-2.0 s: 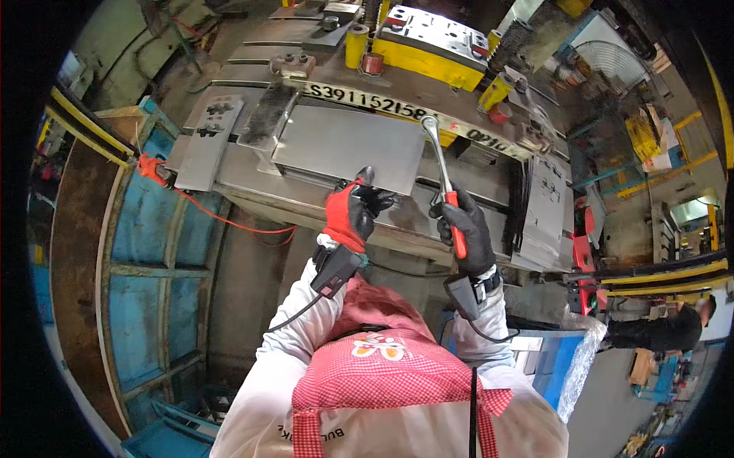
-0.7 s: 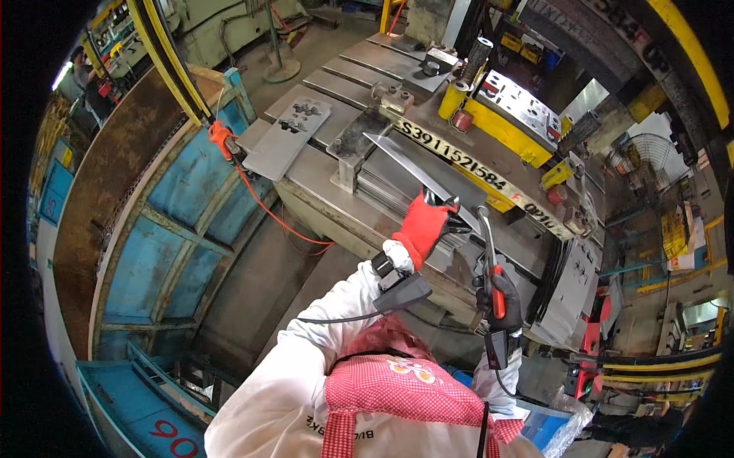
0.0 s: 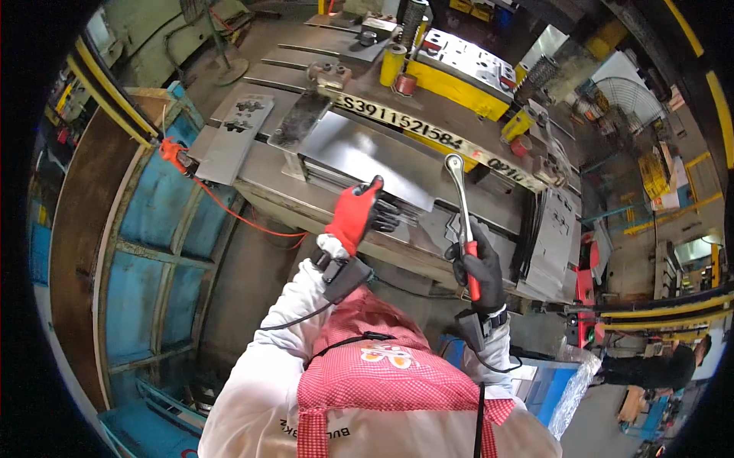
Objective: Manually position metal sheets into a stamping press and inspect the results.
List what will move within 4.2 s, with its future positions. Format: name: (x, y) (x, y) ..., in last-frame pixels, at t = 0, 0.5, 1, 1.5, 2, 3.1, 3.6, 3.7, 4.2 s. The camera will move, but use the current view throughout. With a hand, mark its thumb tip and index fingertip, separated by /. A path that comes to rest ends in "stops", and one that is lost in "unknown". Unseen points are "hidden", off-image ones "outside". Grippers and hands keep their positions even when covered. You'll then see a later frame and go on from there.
rectangular steel sheet: (367, 160) (375, 162) (375, 162) (375, 162) (375, 162) (375, 160) (379, 163) (377, 164) (374, 212)
red-handled wrench-like metal tool: (467, 227) (451, 251) (468, 248) (483, 242) (350, 203) (454, 203) (462, 207) (493, 212) (465, 239)
left hand: (377, 182)/(376, 200) (343, 216)/(359, 235) (352, 231)/(366, 245) (358, 235)/(369, 248) (338, 244)/(346, 249) (362, 218)/(381, 229) (364, 191)/(380, 179) (379, 199)/(391, 189) (361, 255)/(363, 243)
right hand: (466, 261)/(466, 222) (450, 287)/(453, 250) (452, 282)/(461, 245) (467, 282)/(475, 238) (353, 224)/(351, 200) (447, 225)/(456, 195) (459, 237)/(462, 205) (481, 249)/(481, 208) (448, 265)/(457, 240)

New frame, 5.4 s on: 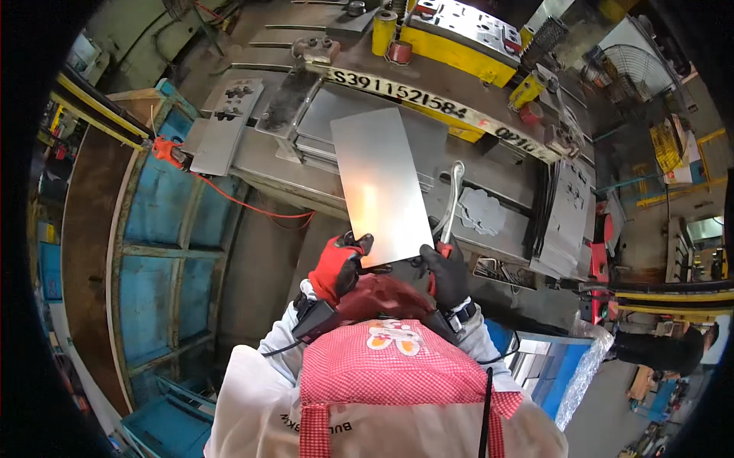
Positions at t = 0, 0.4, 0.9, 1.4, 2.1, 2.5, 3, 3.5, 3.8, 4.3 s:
rectangular steel sheet: (381, 187) (378, 183) (386, 194) (384, 173) (390, 160) (395, 151) (384, 162) (387, 172) (371, 172) (366, 168)
red-handled wrench-like metal tool: (447, 227) (481, 261) (467, 268) (451, 271) (423, 274) (434, 262) (435, 249) (464, 239) (461, 237) (433, 220)
left hand: (370, 246)/(375, 240) (366, 239)/(370, 239) (344, 214)/(376, 205) (345, 213)/(374, 201) (349, 203)/(391, 203) (351, 195)/(393, 188) (364, 194)/(392, 186) (362, 225)/(382, 219) (347, 227)/(368, 221) (347, 228)/(367, 213)
right hand: (427, 247)/(428, 229) (449, 292)/(459, 263) (451, 303)/(457, 274) (450, 297)/(454, 279) (429, 300)/(432, 276) (429, 295)/(420, 275) (433, 280)/(422, 261) (453, 266)/(452, 240) (451, 267)/(448, 239) (413, 255)/(415, 222)

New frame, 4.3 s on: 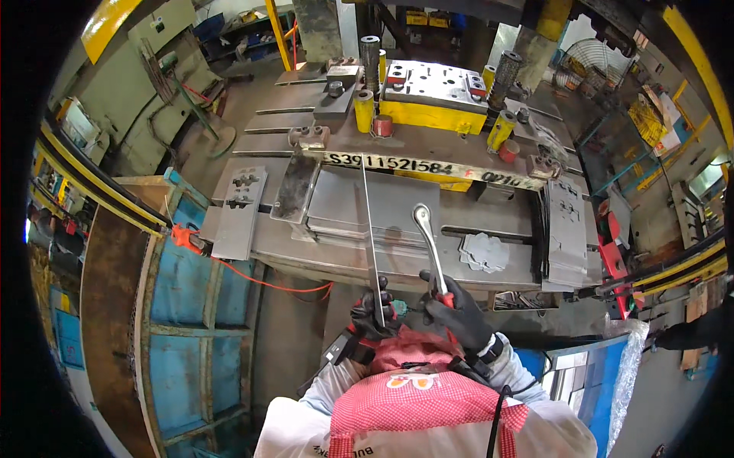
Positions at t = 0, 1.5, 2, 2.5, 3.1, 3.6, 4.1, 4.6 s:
rectangular steel sheet: (372, 238) (384, 249) (389, 255) (378, 252) (377, 239) (372, 233) stops
red-handled wrench-like metal tool: (438, 273) (414, 258) (425, 261) (440, 267) (458, 299) (460, 275) (446, 303) (470, 285)
left hand: (365, 294)/(381, 278) (376, 300)/(379, 285) (363, 310)/(365, 284) (352, 295)/(371, 282) (353, 288)/(357, 266) (379, 289)/(373, 267) (335, 278)/(366, 263) (339, 274)/(374, 252)
right hand: (427, 306)/(424, 278) (409, 291)/(407, 265) (421, 289)/(424, 266) (432, 296)/(439, 265) (451, 323)/(451, 294) (456, 312)/(452, 279) (448, 333)/(445, 314) (460, 327)/(458, 292)

